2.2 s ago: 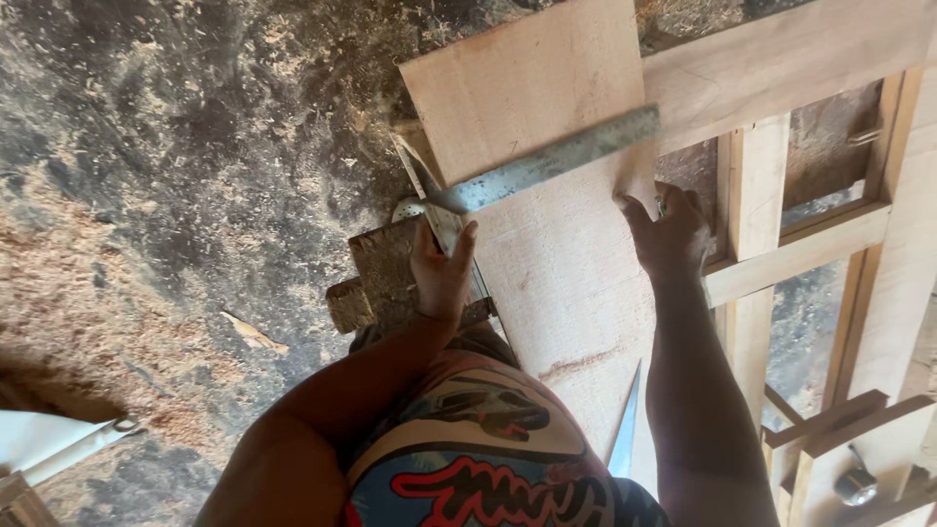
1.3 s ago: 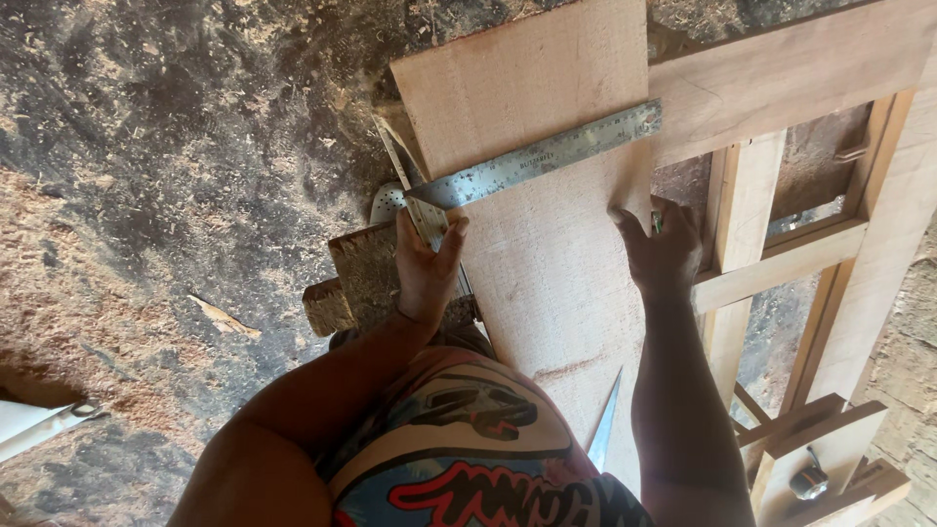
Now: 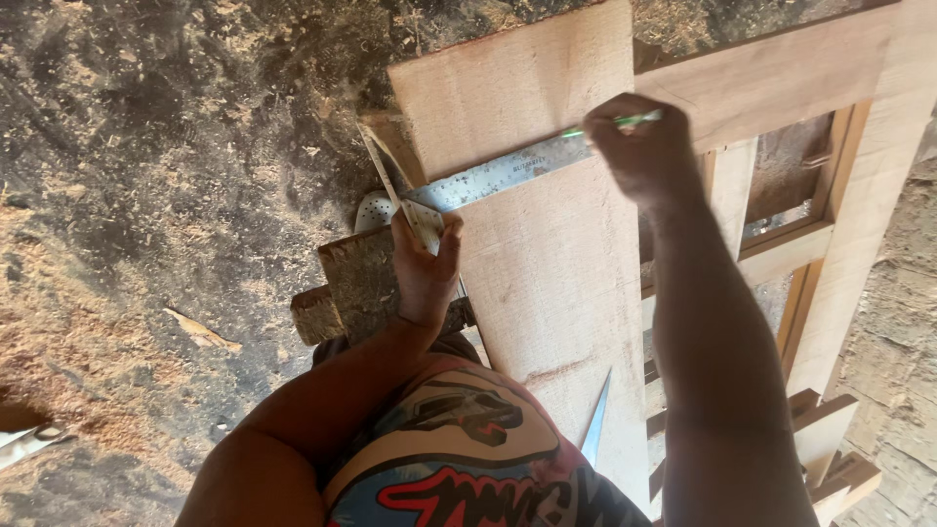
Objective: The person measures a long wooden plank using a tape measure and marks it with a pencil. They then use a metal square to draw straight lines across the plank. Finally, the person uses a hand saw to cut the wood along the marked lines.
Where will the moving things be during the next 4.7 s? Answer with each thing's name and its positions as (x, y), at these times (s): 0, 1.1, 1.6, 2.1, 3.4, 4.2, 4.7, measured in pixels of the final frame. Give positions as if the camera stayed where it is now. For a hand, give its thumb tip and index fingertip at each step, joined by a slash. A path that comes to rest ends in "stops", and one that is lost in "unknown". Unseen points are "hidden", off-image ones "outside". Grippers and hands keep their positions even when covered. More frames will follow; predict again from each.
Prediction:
metal try square: (490, 177) (577, 249) (754, 267) (754, 272) (747, 297) stops
green pencil: (612, 124) (525, 362) (669, 366) hidden (728, 95) (728, 152) (728, 152)
hand saw with blue handle: (596, 425) (596, 425) (596, 425) (596, 425) (596, 425) (596, 425) (565, 415)
left hand: (455, 226)/(433, 210) (507, 287)/(516, 270) (458, 269)/(416, 221) (388, 228)/(340, 197) (393, 238)/(355, 208) (412, 264)/(378, 205) (360, 254)/(326, 216)
right hand: (591, 128)/(587, 127) (519, 356)/(512, 328) (677, 316)/(664, 312) (714, 310)/(712, 293) (717, 114)/(723, 105) (543, 491)/(565, 486) outside/(558, 526)

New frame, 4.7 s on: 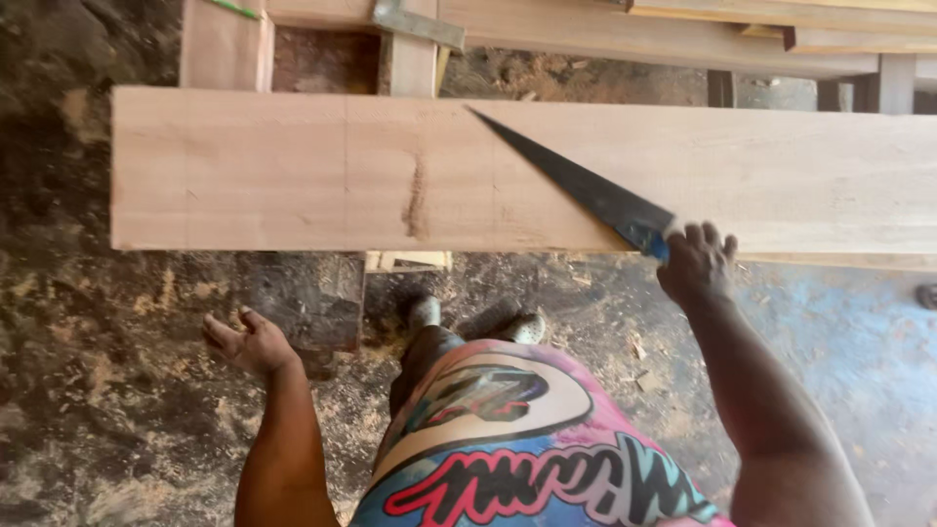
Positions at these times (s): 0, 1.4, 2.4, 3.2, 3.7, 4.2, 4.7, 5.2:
hand saw with blue handle: (586, 190) (769, 487) outside outside outside outside outside outside
long wooden plank: (512, 176) (760, 207) outside outside outside outside outside outside
left hand: (241, 309)/(202, 317) (545, 228)/(515, 191) (875, 254)/(858, 210) outside outside outside outside outside
right hand: (674, 269)/(669, 247) (715, 522)/(712, 521) (928, 520)/(928, 520) outside outside outside outside outside

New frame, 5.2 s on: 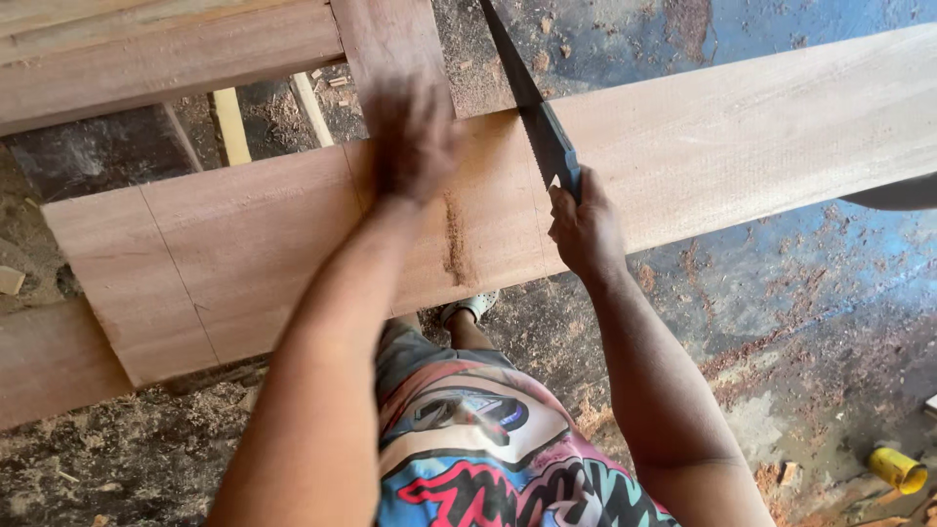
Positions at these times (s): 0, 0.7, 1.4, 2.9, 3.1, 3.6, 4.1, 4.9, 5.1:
hand saw with blue handle: (533, 105) (523, 67) (536, 127) (524, 71) (552, 178) (552, 165) (535, 124) (591, 245) (540, 103)
long wooden plank: (498, 193) (481, 194) (474, 193) (466, 207) (464, 191) (479, 206) (458, 205) stops
left hand: (457, 115)/(441, 83) (402, 144)/(365, 135) (395, 142)/(365, 133) (409, 143)/(373, 140) (396, 130)/(356, 125) (404, 148)/(370, 128) (401, 140)/(362, 120) (406, 129)/(365, 111) (407, 130)/(371, 110)
right hand: (556, 187)/(557, 181) (543, 142)/(549, 134) (566, 228)/(577, 226) (542, 149)/(549, 155) (587, 283)/(593, 272) (584, 250)/(590, 250) (559, 207)/(560, 199) (618, 343)/(622, 326) (558, 182)/(564, 178)

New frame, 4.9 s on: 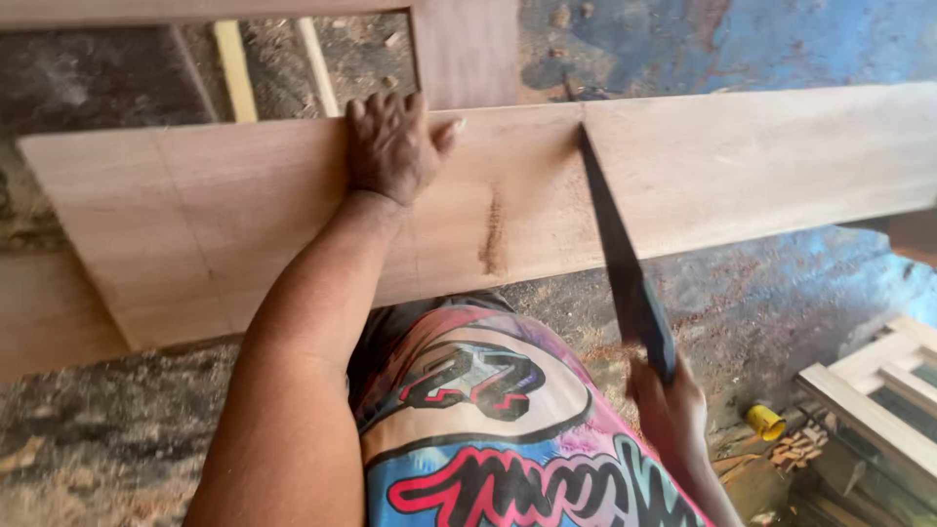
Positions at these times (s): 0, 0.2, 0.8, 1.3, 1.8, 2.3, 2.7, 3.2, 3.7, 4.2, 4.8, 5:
hand saw with blue handle: (625, 263) (598, 112) (581, 87) (602, 236) (595, 160) (598, 136) (603, 220) (609, 280) (612, 311) (615, 315) (612, 299) (599, 190)
long wooden plank: (498, 195) (500, 197) (495, 196) (509, 209) (489, 202) (489, 205) (490, 207) (483, 208) (486, 211) (488, 211) (484, 211) (493, 224)
left hand: (461, 118)/(410, 84) (462, 120)/(417, 86) (447, 126)/(404, 106) (461, 195)/(415, 119) (458, 186)/(414, 112) unknown
right hand: (641, 359)/(643, 341) (602, 196)/(604, 190) (584, 172)/(585, 168) (619, 336)/(629, 314) (603, 240)/(616, 226) (602, 221)/(609, 211) (616, 308)/(630, 296) (624, 358)/(629, 347) (620, 389)/(627, 386) (627, 401)/(631, 389) (619, 370)/(630, 369) (598, 263)/(603, 258)

